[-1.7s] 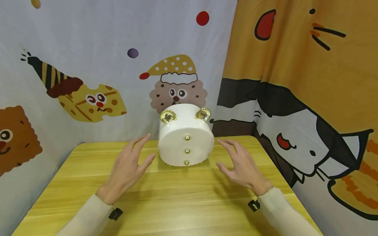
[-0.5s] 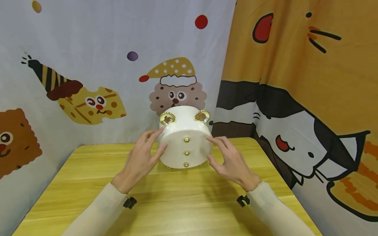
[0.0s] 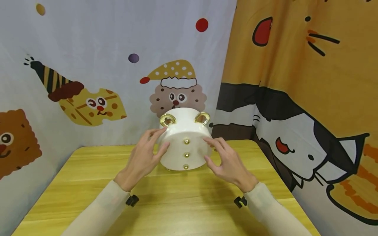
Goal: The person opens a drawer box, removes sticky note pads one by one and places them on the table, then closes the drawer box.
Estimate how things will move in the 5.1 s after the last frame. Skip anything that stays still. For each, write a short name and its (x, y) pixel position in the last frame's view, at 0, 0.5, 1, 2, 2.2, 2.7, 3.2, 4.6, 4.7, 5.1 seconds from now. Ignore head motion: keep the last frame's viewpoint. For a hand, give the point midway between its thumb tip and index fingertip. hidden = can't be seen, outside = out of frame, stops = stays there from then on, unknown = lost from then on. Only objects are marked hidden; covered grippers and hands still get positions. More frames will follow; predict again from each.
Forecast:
right hand: (206, 148) (201, 149) (194, 147) (186, 143) (185, 143) (184, 143) (185, 144) (186, 147) stops

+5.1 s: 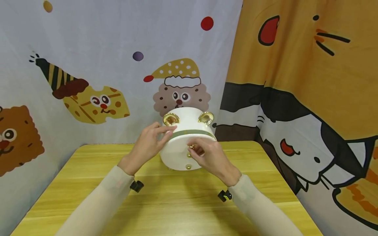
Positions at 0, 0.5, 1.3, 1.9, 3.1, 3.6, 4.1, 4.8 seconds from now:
white top drawer with gold knob: (190, 144) (190, 145) (191, 147) (191, 151) (191, 155) (191, 157) (191, 159) (192, 162)
right hand: (189, 149) (190, 152) (192, 158) (193, 161) (192, 168) (194, 172) (193, 175) (195, 178)

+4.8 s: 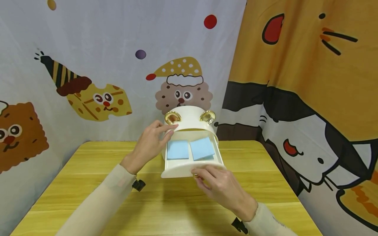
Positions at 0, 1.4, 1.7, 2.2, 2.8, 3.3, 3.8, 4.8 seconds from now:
right hand: (195, 177) (197, 178) (200, 174) (203, 159) (204, 144) (199, 140) (195, 140) (181, 153)

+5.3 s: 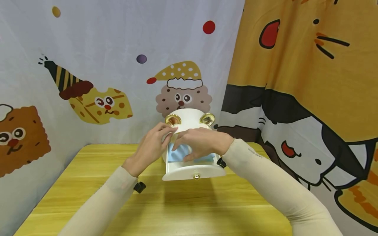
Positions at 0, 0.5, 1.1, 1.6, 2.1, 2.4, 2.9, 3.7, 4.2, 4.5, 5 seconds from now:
light blue sticky note pad: (178, 152) (178, 152) (179, 153) (182, 153) (184, 153) (184, 153) (186, 148) (192, 142) (200, 138) (205, 137) (212, 137)
right hand: (180, 157) (179, 160) (180, 159) (181, 158) (184, 158) (185, 158) (187, 154) (193, 149) (202, 145) (207, 143) (214, 143)

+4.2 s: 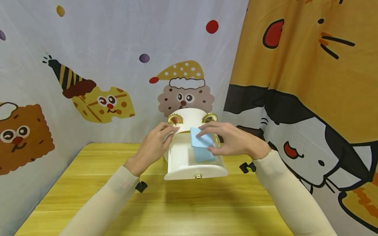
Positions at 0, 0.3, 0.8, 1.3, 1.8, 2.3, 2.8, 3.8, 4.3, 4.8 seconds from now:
light blue sticky note pad: (202, 138) (207, 136) (214, 137) (220, 136) (226, 135) (229, 136) (231, 139) (235, 147) (236, 149) (238, 151)
right hand: (204, 145) (209, 143) (217, 143) (224, 141) (229, 140) (232, 141) (234, 143) (236, 150) (238, 153) (239, 154)

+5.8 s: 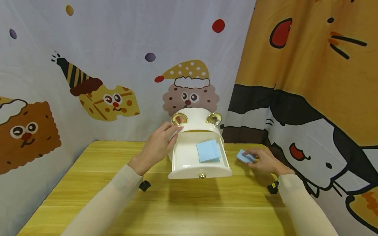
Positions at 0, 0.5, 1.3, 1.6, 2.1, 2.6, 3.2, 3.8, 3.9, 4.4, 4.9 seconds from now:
right hand: (246, 160) (246, 163) (245, 164) (245, 165) (245, 165) (242, 162) (237, 151) (232, 144) (231, 143) (222, 143) (212, 149)

